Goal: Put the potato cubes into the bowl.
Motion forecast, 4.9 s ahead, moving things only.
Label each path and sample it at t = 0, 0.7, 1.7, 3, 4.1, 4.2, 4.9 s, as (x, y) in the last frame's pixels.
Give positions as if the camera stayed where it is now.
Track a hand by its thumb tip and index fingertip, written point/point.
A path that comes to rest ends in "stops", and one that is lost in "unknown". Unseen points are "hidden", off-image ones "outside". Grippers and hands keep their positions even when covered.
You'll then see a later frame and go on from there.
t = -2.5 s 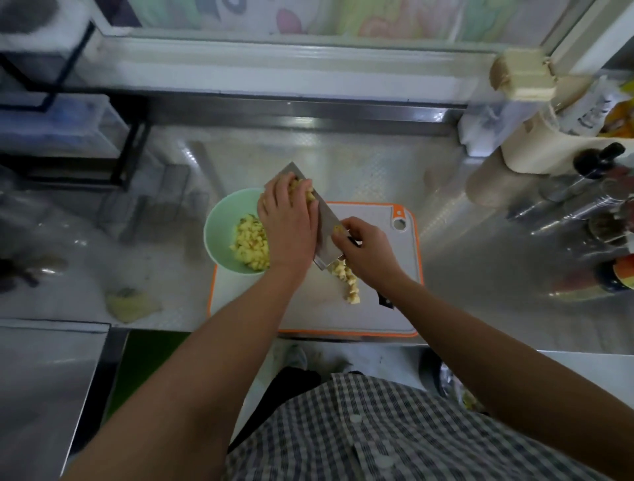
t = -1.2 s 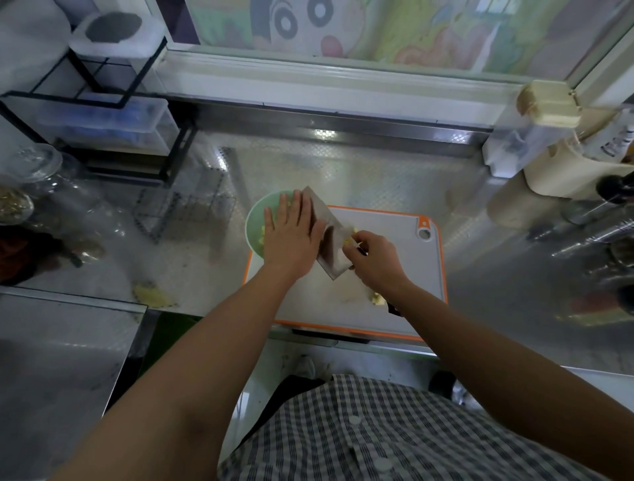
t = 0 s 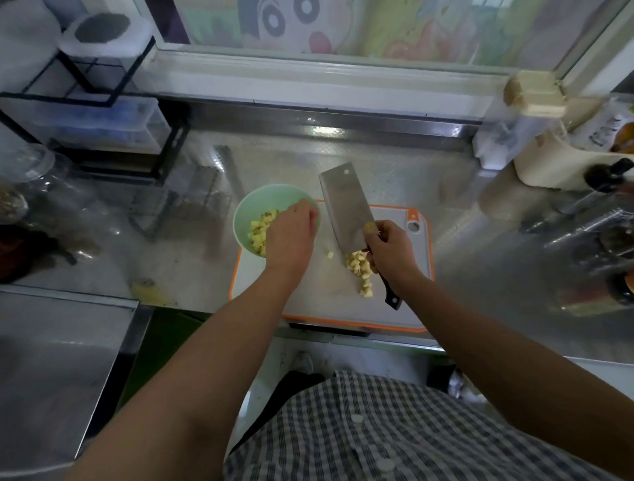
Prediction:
steel cleaver with black handle: (350, 213) (393, 257) (373, 214) (316, 213) (332, 214) (337, 213) (403, 287)
bunch of potato cubes: (359, 263) (358, 248) (352, 189) hidden hidden hidden hidden
left hand: (306, 216)/(306, 215) (356, 244)/(338, 227) (364, 204)/(357, 188) (287, 223)/(281, 213) (277, 230)/(282, 228) (289, 221)/(286, 230) (347, 259)/(333, 247)
right hand: (367, 223)/(365, 232) (410, 277)/(408, 278) (382, 234)/(376, 239) (337, 226)/(335, 230) (352, 228)/(349, 233) (355, 228)/(352, 233) (415, 310)/(414, 319)

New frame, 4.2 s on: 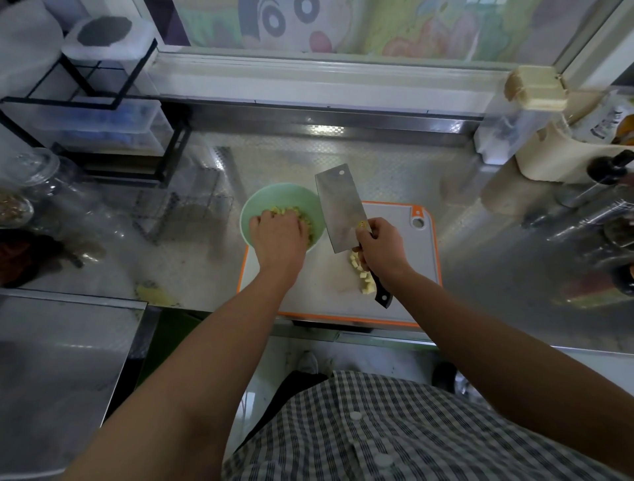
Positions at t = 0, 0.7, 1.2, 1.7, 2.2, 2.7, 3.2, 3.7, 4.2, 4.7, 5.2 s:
steel cleaver with black handle: (343, 210) (410, 282) (377, 272) (368, 253) (364, 221) (320, 225) (326, 228) (329, 223) (333, 224) (358, 210) (352, 220)
light green bowl: (282, 216) (282, 216) (282, 216) (282, 216) (282, 216) (282, 216) (282, 216) (282, 216) (282, 216) (286, 222) (290, 228)
small bunch of potato cubes: (364, 278) (364, 278) (362, 257) hidden hidden hidden hidden hidden hidden hidden hidden
left hand: (295, 219)/(292, 228) (353, 256)/(339, 245) (354, 242)/(343, 228) (372, 244)/(361, 227) (357, 207)/(350, 184) (275, 206)/(268, 195) (319, 207)/(309, 186) (298, 217)/(299, 220) (321, 224)/(299, 239) (304, 259)/(311, 253) (269, 250)/(280, 261)
right hand: (361, 225)/(358, 230) (422, 305)/(422, 314) (376, 296)/(380, 298) (368, 270)/(368, 276) (366, 239)/(365, 249) (341, 237)/(340, 248) (341, 235)/(338, 245) (349, 234)/(344, 240) (351, 233)/(346, 241) (359, 230)/(362, 233) (345, 250)/(354, 240)

